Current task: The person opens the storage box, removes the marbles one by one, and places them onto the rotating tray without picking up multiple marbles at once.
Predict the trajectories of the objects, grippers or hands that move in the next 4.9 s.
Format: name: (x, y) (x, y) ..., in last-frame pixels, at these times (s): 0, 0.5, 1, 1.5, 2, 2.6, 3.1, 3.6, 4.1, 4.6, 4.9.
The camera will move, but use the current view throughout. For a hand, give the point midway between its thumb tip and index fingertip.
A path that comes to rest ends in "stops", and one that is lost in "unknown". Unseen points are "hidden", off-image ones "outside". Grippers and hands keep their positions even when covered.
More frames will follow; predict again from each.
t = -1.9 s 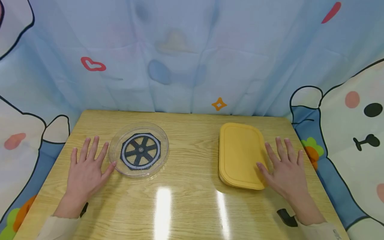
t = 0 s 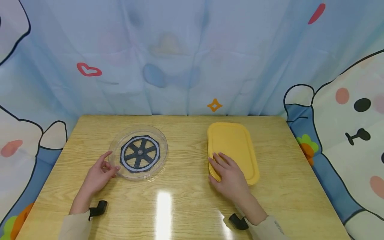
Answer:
yellow plastic lid: (232, 153) (223, 151) (214, 148) (209, 148) (206, 149) (207, 147) (214, 139) (236, 130) (251, 140) (261, 145) (263, 151)
yellow storage box: (231, 158) (222, 156) (214, 154) (208, 154) (206, 154) stops
right hand: (218, 166) (212, 165) (203, 164) (196, 165) (194, 164) (196, 160) (215, 149) (258, 134) (283, 137) (296, 146) (301, 153)

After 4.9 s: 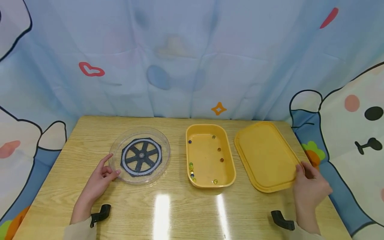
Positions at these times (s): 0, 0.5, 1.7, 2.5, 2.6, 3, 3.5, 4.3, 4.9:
yellow plastic lid: (268, 157) (266, 162) (263, 164) stops
blue marble: (190, 141) (190, 141) (190, 141) (190, 141) (190, 141) (190, 141) (190, 141) (192, 138) (192, 131)
right hand: (308, 161) (305, 172) (272, 144) (214, 127) (210, 128) (202, 135) (199, 140) (202, 137) (200, 130)

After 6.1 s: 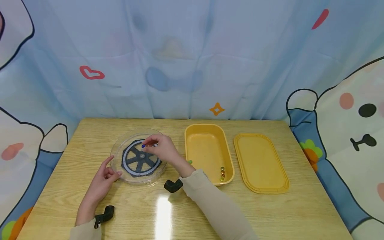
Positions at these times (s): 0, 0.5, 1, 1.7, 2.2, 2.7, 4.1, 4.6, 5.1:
blue marble: (143, 145) (164, 160) stops
green marble: (190, 161) (190, 161) (190, 161) (190, 161) (190, 162) (191, 159) (151, 156) (153, 161) (156, 168)
right hand: (155, 146) (170, 136) (195, 136) (201, 160) (201, 162) (201, 158) (162, 155) (164, 152) (186, 144)

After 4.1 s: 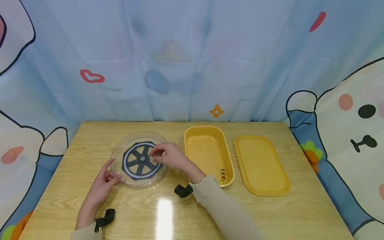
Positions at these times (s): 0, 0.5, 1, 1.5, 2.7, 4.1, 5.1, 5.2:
green marble: (151, 158) (153, 161) (157, 167) stops
yellow-green marble: (191, 169) (191, 169) (191, 169) (191, 169) (191, 166) (154, 155) (146, 165) (146, 165)
right hand: (162, 157) (164, 154) (186, 146) (201, 160) (202, 164) (167, 153) (192, 145) (197, 147)

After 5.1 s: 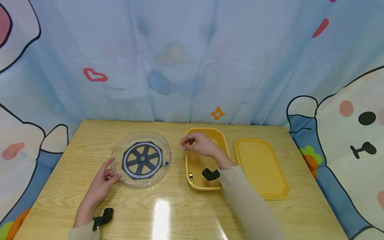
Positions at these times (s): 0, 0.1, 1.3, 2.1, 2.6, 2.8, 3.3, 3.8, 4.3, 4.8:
clear glass marble: (190, 175) (190, 175) (191, 174) (190, 166) (191, 159) (189, 155) (176, 154) (157, 157) (149, 162) (151, 164)
right hand: (193, 147) (197, 149) (202, 172) (201, 165) (201, 155) (199, 153) (186, 153) (168, 157) (161, 160) (163, 157)

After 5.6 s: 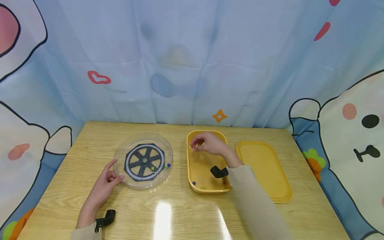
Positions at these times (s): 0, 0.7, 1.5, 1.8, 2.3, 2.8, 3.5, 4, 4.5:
blue marble: (194, 183) (194, 183) (194, 182) (194, 178) (193, 162) (171, 149) (150, 153) (139, 179) (139, 179)
right hand: (202, 148) (205, 175) (205, 180) (204, 176) (203, 161) (182, 150) (163, 153) (167, 153) (192, 152)

